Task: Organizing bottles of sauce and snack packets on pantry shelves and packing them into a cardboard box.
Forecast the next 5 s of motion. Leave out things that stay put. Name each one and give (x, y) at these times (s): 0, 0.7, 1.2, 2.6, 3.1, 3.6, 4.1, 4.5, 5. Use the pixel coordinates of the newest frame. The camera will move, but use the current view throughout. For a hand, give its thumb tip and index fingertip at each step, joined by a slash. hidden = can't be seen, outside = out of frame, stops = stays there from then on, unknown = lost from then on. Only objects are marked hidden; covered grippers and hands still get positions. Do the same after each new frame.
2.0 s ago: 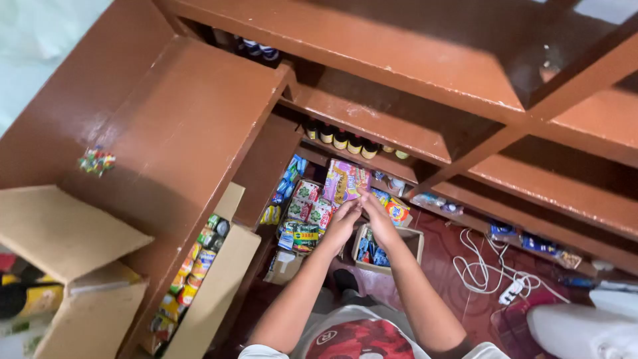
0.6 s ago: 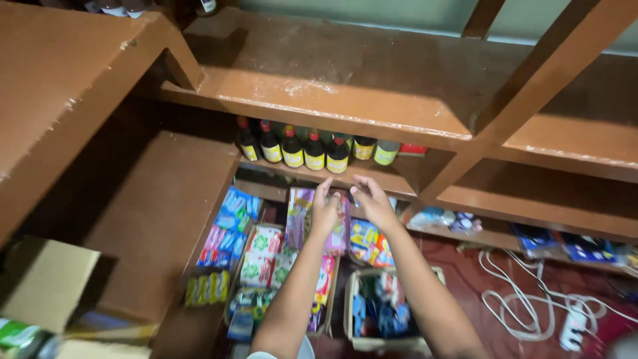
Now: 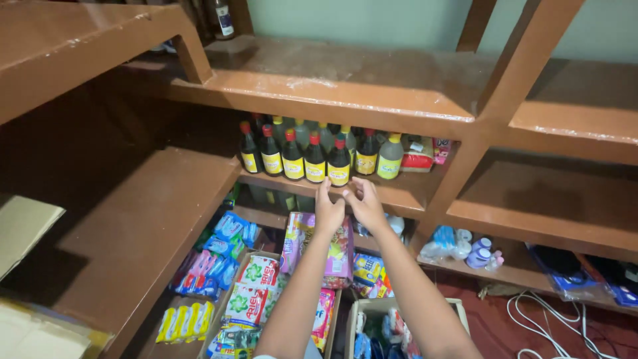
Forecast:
dark sauce bottle with yellow label and green-topped red cap: (339, 165) (342, 168) (350, 175) (306, 194) (200, 88) outside hidden hidden hidden
left hand: (340, 198)/(326, 177) (344, 209)/(331, 179) (348, 214)/(337, 183) (300, 211)/(320, 203) (222, 154)/(250, 139) outside/(18, 70) unknown
right hand: (345, 192)/(353, 177) (333, 179)/(353, 165) (341, 186)/(362, 173) (314, 163)/(303, 173) (233, 44)/(218, 64) outside unknown

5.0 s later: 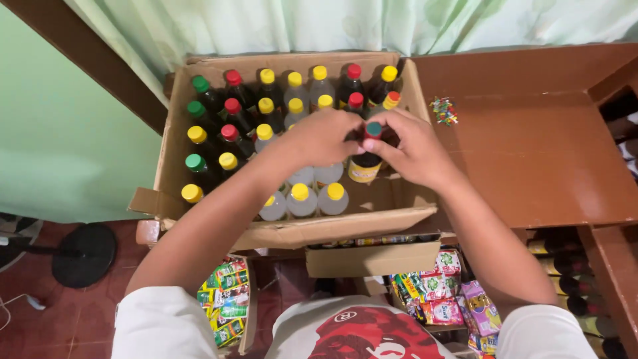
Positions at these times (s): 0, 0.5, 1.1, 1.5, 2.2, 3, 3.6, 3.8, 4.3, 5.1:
dark sauce bottle with yellow label and green-topped red cap: (367, 157) (364, 168) (364, 171) (363, 174) (364, 175) (368, 178) (368, 178) (368, 178) (368, 178) hidden
left hand: (362, 151)/(359, 137) (358, 157)/(354, 154) (357, 158)/(358, 154) (360, 161)/(361, 153) (363, 163)/(362, 154) (374, 169)/(384, 146) (559, 256)/(548, 201) (609, 310)/(596, 262) (586, 353)/(582, 352) outside
right hand: (369, 145)/(372, 130) (364, 159)/(368, 143) (366, 163)/(372, 147) (366, 168)/(373, 151) (366, 171)/(372, 150) (378, 163)/(380, 140) (581, 270)/(553, 212) (635, 315)/(602, 259) outside/(565, 344) outside

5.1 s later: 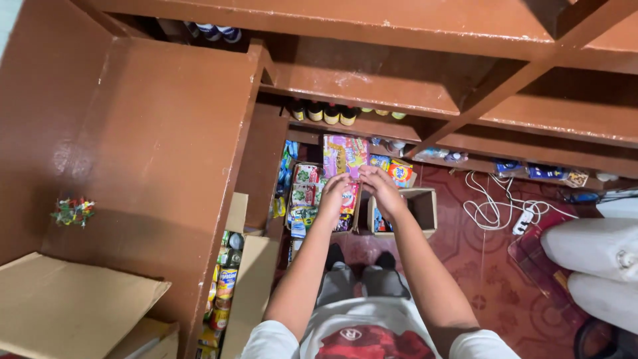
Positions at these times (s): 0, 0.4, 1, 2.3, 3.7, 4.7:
dark sauce bottle with yellow label and red cap: (348, 116) (348, 116) (348, 116) (341, 65) (341, 113) (330, 87)
left hand: (344, 179)/(349, 174) (349, 170)/(353, 165) (338, 109)/(332, 98) (339, 99)/(336, 90) (333, 115)/(344, 109) (309, 83)/(329, 75)
right hand: (369, 173)/(362, 167) (379, 158)/(372, 153) (355, 104)/(357, 95) (336, 87)/(355, 75) (339, 91)/(332, 83) (335, 8)/(310, 9)

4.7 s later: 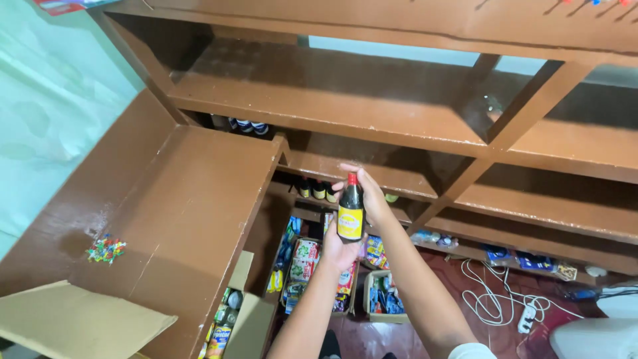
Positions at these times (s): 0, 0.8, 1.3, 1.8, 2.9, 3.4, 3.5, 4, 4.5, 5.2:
dark sauce bottle with yellow label and red cap: (350, 210) (302, 242) outside outside outside outside outside outside outside hidden
left hand: (334, 213)/(352, 209) (287, 251)/(298, 240) outside/(147, 345) outside outside outside outside outside outside (354, 265)/(353, 260)
right hand: (362, 169)/(342, 166) (288, 202)/(271, 189) (86, 335)/(87, 317) outside outside outside outside outside (203, 342)/(193, 334) (379, 266)/(375, 260)

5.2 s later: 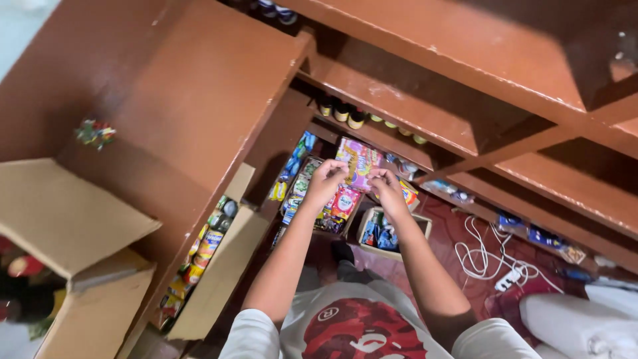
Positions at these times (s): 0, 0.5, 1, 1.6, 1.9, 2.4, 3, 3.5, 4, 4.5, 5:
dark sauce bottle with yellow label and red cap: (357, 119) (357, 119) (357, 119) (357, 119) (374, 62) (369, 79) (363, 100) (352, 49) (357, 13) outside outside
left hand: (347, 173)/(348, 168) (354, 163)/(356, 157) (348, 111)/(352, 107) (360, 90)/(361, 76) (361, 93)/(362, 76) (353, 88)/(369, 85) (353, 98)/(365, 89) (333, 48)/(349, 31) (333, 7)/outside outside outside
right hand: (374, 179)/(371, 173) (384, 167)/(384, 161) (377, 122)/(381, 113) (362, 83)/(380, 69) (367, 79)/(382, 72) (367, 96)/(374, 84) (372, 84)/(368, 75) outside outside outside outside

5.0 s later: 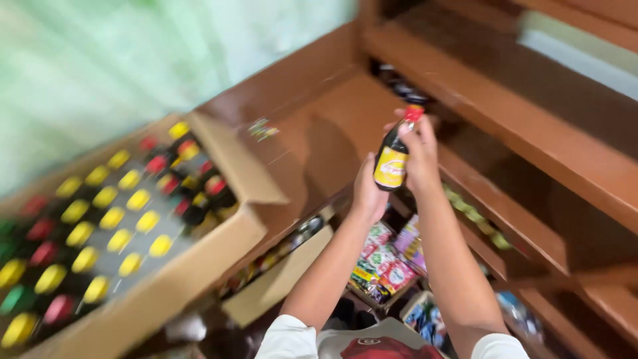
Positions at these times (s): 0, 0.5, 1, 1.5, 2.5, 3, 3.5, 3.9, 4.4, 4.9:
dark sauce bottle with yellow label and red cap: (395, 154) (178, 227) (118, 259) (142, 258) (188, 228) (182, 228) stops
left hand: (368, 157)/(385, 151) (210, 198)/(215, 187) (156, 234)/(146, 218) (195, 229)/(183, 219) (219, 222)/(224, 221) (203, 208)/(211, 192) (203, 205)/(209, 199) (197, 203)/(199, 200) (184, 193)/(182, 191) (246, 173)/(235, 151)
right hand: (402, 128)/(399, 113) (216, 159)/(206, 141) (146, 211)/(142, 196) (187, 222)/(184, 206) (223, 222)/(214, 203) (221, 169)/(216, 156) (239, 175)/(227, 178) (228, 170)/(227, 156) (213, 189)/(205, 165) (263, 174)/(243, 152)

